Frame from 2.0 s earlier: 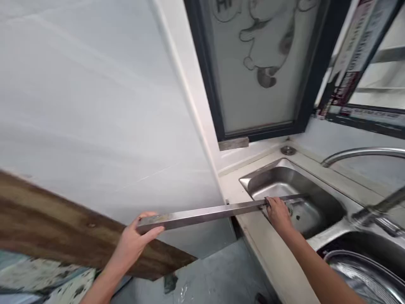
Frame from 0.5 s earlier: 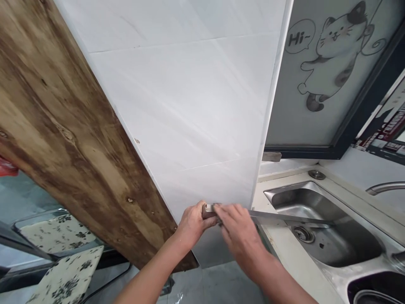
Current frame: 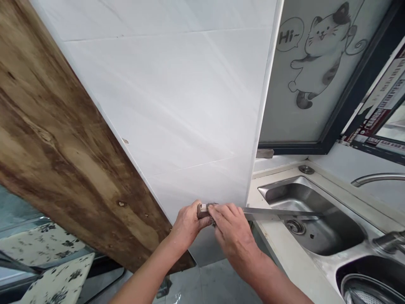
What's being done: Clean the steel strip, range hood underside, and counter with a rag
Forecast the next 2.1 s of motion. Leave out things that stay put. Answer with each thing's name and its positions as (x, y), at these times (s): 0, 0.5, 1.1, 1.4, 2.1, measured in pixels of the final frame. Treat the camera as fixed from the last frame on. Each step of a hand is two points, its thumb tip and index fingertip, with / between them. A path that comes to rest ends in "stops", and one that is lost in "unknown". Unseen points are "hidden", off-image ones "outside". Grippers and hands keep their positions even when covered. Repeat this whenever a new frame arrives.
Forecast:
steel wool scrubber: (212, 214) (210, 210) (238, 214) (215, 214) (203, 221)
right hand: (227, 222)/(212, 208) (225, 222)/(209, 210) (240, 221)/(227, 209) (229, 223)/(214, 211) (226, 225)/(211, 213)

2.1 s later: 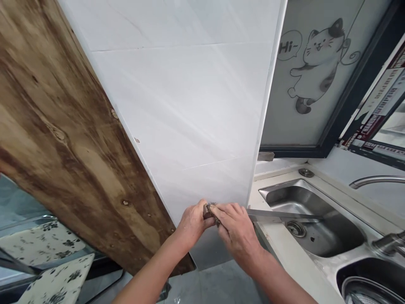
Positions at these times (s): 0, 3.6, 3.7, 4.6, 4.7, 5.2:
long steel grease tray strip: (266, 216) (292, 269) (289, 270) (247, 234) (247, 235) (238, 229)
steel wool scrubber: (212, 211) (325, 298) stops
left hand: (220, 217)/(206, 215) (280, 281)/(245, 235) (278, 281)/(244, 237) (248, 244)/(227, 212) (248, 245)/(227, 214) (241, 242)/(218, 216)

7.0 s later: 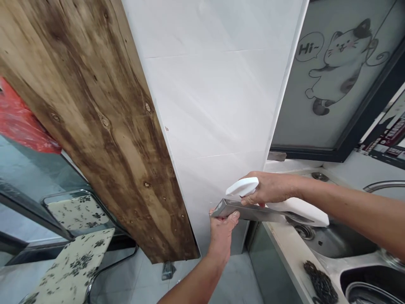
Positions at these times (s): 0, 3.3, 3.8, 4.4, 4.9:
long steel grease tray strip: (256, 214) (263, 199) (265, 194) (272, 195) (259, 194)
steel wool scrubber: (321, 284) (321, 284) (312, 266) (225, 175) (219, 177)
left hand: (238, 212)/(228, 205) (244, 200)/(231, 185) (241, 189)/(232, 185) (230, 187)/(227, 180) (229, 189)/(225, 185)

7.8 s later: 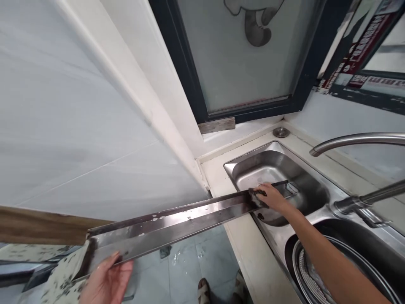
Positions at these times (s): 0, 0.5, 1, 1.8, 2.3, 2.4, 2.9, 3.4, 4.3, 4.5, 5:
long steel grease tray strip: (193, 220) (190, 224) (198, 221) (202, 224) (194, 227) (194, 226) (195, 223) (187, 229) (185, 233) (187, 232) (191, 231)
steel wool scrubber: (257, 194) (193, 220) (253, 201) (130, 230) (114, 239) (112, 240) (102, 248) (126, 229) (110, 239) (112, 247) (137, 238)
left hand: (121, 251)/(118, 242) (137, 250)/(134, 246) (143, 250)/(137, 254) (141, 246)/(143, 240) (137, 245)/(139, 240) (139, 248)/(139, 244) (97, 243)/(106, 231) (94, 247)/(102, 236) (93, 249)/(100, 239) (95, 247)/(103, 239) (98, 246)/(111, 230)
right hand: (259, 195)/(255, 192) (201, 220)/(201, 224) (253, 202)/(252, 206) (131, 233)/(134, 241) (119, 253)/(118, 255) unknown

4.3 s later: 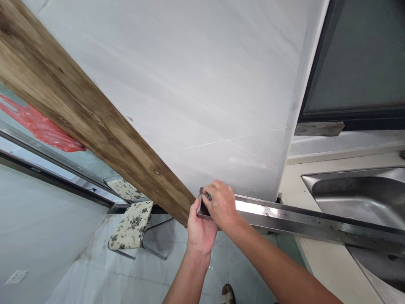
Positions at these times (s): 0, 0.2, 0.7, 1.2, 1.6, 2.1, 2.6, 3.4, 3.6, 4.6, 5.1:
long steel grease tray strip: (297, 221) (299, 221) (299, 222) (299, 223) (297, 225) (300, 227) (307, 226) (280, 219) (280, 217) (277, 206) (273, 205)
steel wool scrubber: (208, 196) (210, 203) (226, 205) (204, 197) (207, 199) (229, 215) (236, 211) (223, 201) (218, 198) (281, 216) (332, 220)
left hand: (200, 198)/(206, 192) (200, 197)/(208, 193) (201, 197)/(210, 189) (199, 200)/(204, 194) (199, 201)/(206, 194) (200, 202)/(208, 194) (201, 202)/(207, 192) (199, 199)/(205, 190) (199, 198)/(207, 190) (275, 215)/(276, 215) (268, 216)/(269, 218)
right hand: (205, 192)/(203, 195) (206, 202)/(200, 203) (225, 211)/(226, 221) (201, 198)/(198, 201) (205, 197)/(204, 201) (223, 222)/(226, 231) (238, 213)/(238, 222) (223, 198)/(222, 206) (217, 196)/(216, 202) (287, 218)/(278, 219) (337, 222)/(333, 213)

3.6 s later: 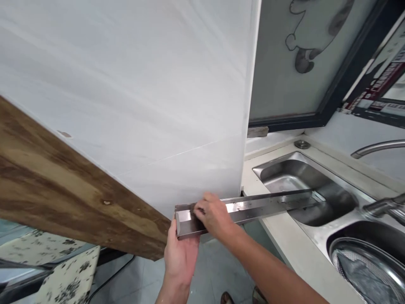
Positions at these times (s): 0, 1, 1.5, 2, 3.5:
long steel grease tray strip: (253, 208) (247, 201) (244, 200) hidden (245, 213)
steel wool scrubber: (197, 210) (250, 208) (278, 199) (287, 197) (257, 214)
left hand: (178, 218)/(185, 206) (247, 209)/(248, 209) (243, 211)/(244, 213) unknown
right hand: (196, 209)/(196, 216) (255, 208)/(249, 212) (282, 198)/(277, 193) (290, 200)/(282, 204) (260, 220)/(256, 222)

